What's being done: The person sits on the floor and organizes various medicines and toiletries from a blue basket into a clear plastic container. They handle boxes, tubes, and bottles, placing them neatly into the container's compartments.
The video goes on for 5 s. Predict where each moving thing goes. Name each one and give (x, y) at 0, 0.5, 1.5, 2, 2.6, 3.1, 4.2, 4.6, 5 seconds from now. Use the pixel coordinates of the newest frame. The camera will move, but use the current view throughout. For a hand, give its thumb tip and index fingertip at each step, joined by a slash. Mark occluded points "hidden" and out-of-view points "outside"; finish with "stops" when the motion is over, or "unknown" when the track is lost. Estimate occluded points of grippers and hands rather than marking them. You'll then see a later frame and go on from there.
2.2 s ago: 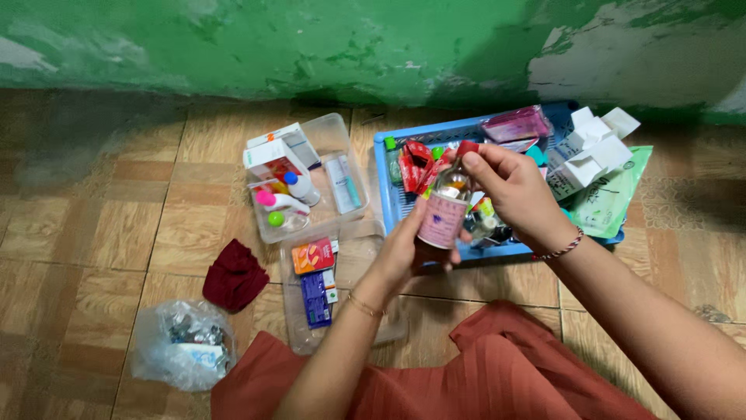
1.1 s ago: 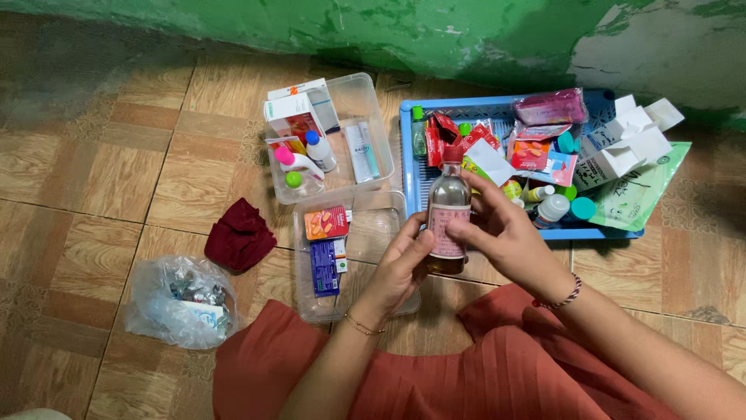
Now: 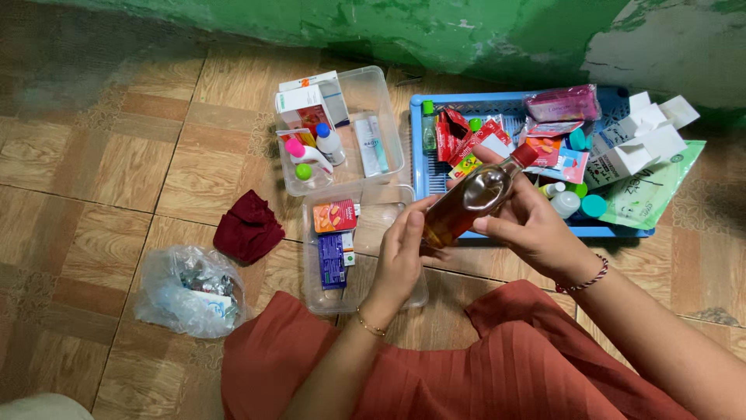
glass bottle with red cap and pink label: (473, 198) (449, 211) (340, 112) (340, 113) (340, 116) (344, 119) stops
yellow-green Mixagrip medicine packet: (478, 159) (478, 159) (478, 159) (478, 159) (478, 159) (478, 159) (478, 159) (486, 169) (486, 173)
left hand: (419, 215)/(439, 197) (404, 209)/(435, 225) (347, 204)/(342, 184) (349, 203)/(342, 185) (353, 205)/(344, 185) (354, 202)/(345, 184) (459, 212)/(455, 197) (471, 194)/(444, 177) (458, 184)/(452, 174)
right hand: (476, 226)/(476, 150) (480, 216)/(459, 162) (339, 103)/(353, 92) (336, 107)/(350, 96) (337, 113)/(345, 101) (341, 121)/(345, 103) (549, 155)/(542, 144) (519, 160)/(525, 138) (523, 161)/(522, 146)

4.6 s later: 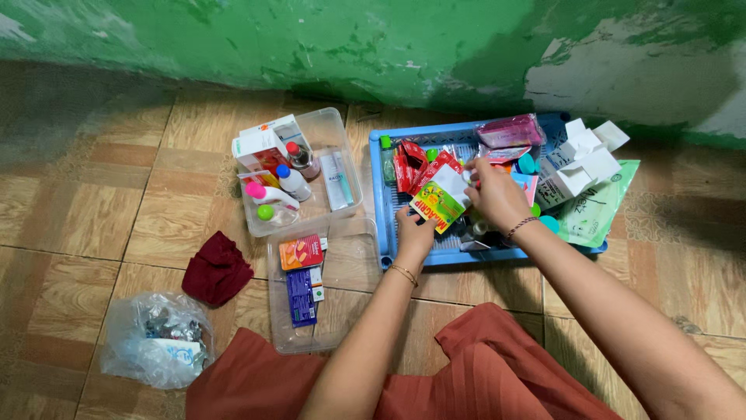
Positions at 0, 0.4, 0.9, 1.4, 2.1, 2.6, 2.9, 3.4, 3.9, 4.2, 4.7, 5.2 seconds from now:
yellow-green Mixagrip medicine packet: (442, 198) (440, 203) (404, 257) (417, 269) (409, 261) (400, 260) (399, 269) (381, 254) (382, 253) (401, 282) (394, 281) (384, 275)
left hand: (434, 221)/(408, 207) (419, 213)/(413, 204) (371, 262)/(362, 246) (408, 290)/(389, 254) (347, 272)/(377, 258) (338, 265)/(367, 253) (345, 265)/(379, 253) (328, 268)/(390, 261) (368, 278)/(389, 275) (363, 293)/(364, 259) (396, 312)/(352, 251) (358, 281)/(357, 253)
right hand: (467, 190)/(470, 169) (468, 192)/(467, 178) (419, 268)/(412, 263) (427, 282)/(420, 272) (440, 264)/(431, 254) (449, 253)/(457, 200) (431, 257)/(416, 219) (414, 252)/(410, 246) (411, 255)/(405, 228) (422, 256)/(412, 255) (421, 259)/(415, 261) (414, 279)/(405, 250)

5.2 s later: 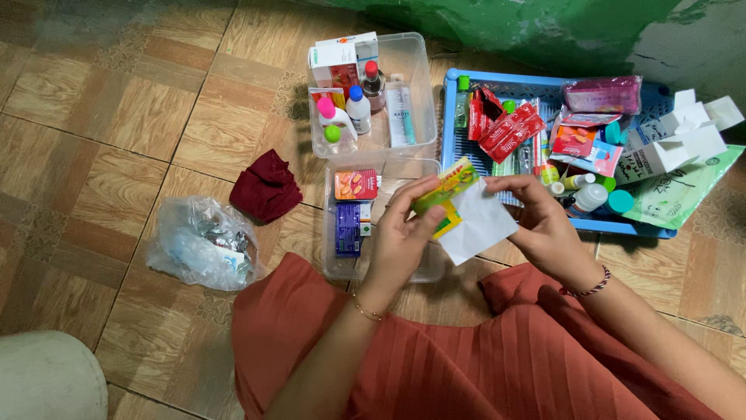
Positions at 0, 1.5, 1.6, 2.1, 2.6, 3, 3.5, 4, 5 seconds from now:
yellow-green Mixagrip medicine packet: (464, 210) (451, 221) (452, 221) (459, 221) (470, 215) (480, 213) (471, 199) stops
left hand: (440, 209)/(437, 182) (422, 198)/(441, 194) (425, 199)/(440, 194) (430, 203)/(444, 199) (438, 211)/(449, 198) (466, 237)/(443, 190) (444, 224)/(441, 186) (446, 227)/(442, 185) (439, 220)/(438, 183)
right hand: (494, 220)/(491, 187) (477, 240)/(467, 215) (475, 238)/(467, 213) (457, 238)/(467, 219) (471, 218)/(487, 190) (488, 217)/(483, 195) (485, 221)/(490, 164) (488, 216)/(494, 157) (488, 216)/(492, 170)

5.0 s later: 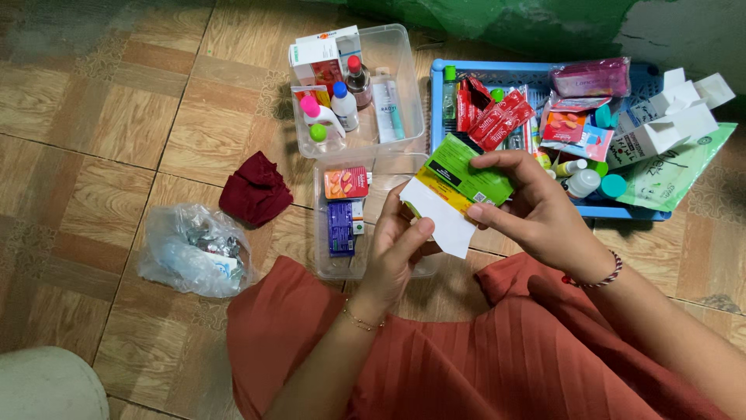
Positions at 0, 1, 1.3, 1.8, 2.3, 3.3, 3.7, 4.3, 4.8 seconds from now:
yellow-green Mixagrip medicine packet: (455, 191) (446, 190) (447, 189) (425, 197) (415, 186) (400, 185) (395, 183) stops
left hand: (425, 219)/(424, 181) (416, 214)/(422, 181) (418, 214)/(424, 182) (401, 208)/(423, 184) (388, 203)/(412, 189) (376, 204)/(398, 186) (371, 202)/(392, 182) stops
right hand: (474, 213)/(476, 166) (467, 222)/(471, 170) (480, 204)/(475, 173) (459, 226)/(442, 209) (469, 200)/(459, 181) (452, 187)/(444, 168) (445, 186)/(437, 169) (441, 188)/(430, 174) (441, 188)/(429, 174)

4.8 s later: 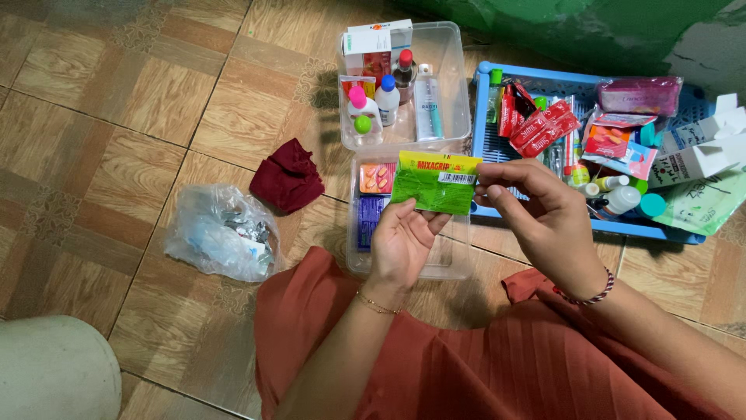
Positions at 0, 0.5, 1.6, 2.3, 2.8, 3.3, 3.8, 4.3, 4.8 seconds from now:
yellow-green Mixagrip medicine packet: (435, 182) (437, 183) (438, 185) (429, 190) (399, 180) (393, 186) (381, 223) stops
left hand: (405, 198)/(428, 180) (407, 199)/(430, 180) (423, 203)/(437, 172) (392, 184)/(389, 167) (372, 198)/(369, 195) (361, 197)/(351, 189) (364, 215)/(355, 200) (362, 212)/(359, 204) (353, 200)/(347, 191)
right hand: (494, 191)/(482, 175) (493, 191)/(482, 173) (483, 196)/(468, 173) (452, 182)/(444, 154) (421, 172)/(417, 161) (416, 191)/(422, 178) (401, 211)/(397, 204) (406, 241)/(393, 225) (400, 241)/(389, 231)

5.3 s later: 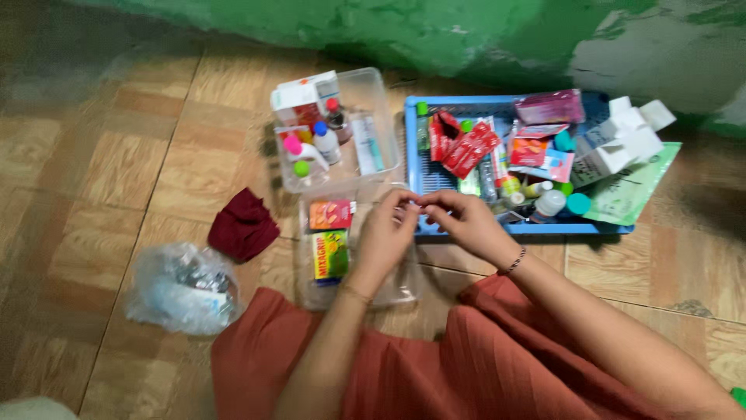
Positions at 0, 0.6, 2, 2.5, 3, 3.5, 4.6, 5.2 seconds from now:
orange-red tablet packet: (527, 153) (527, 153) (455, 191) (435, 215) (451, 214) (468, 221) (423, 206) (342, 209)
left hand: (414, 206)/(414, 194) (500, 195)/(498, 187) (449, 183)/(453, 175) (430, 214)/(426, 204) (425, 222)/(431, 218) (439, 242)/(445, 226) (402, 228)/(390, 210) (305, 212)/(299, 205)
right hand: (429, 211)/(421, 204) (549, 161)/(551, 151) (501, 206)/(498, 190) (474, 219)/(462, 215) (491, 204)/(481, 205) (512, 200)/(497, 190) (461, 190)/(441, 181) (367, 200)/(366, 209)

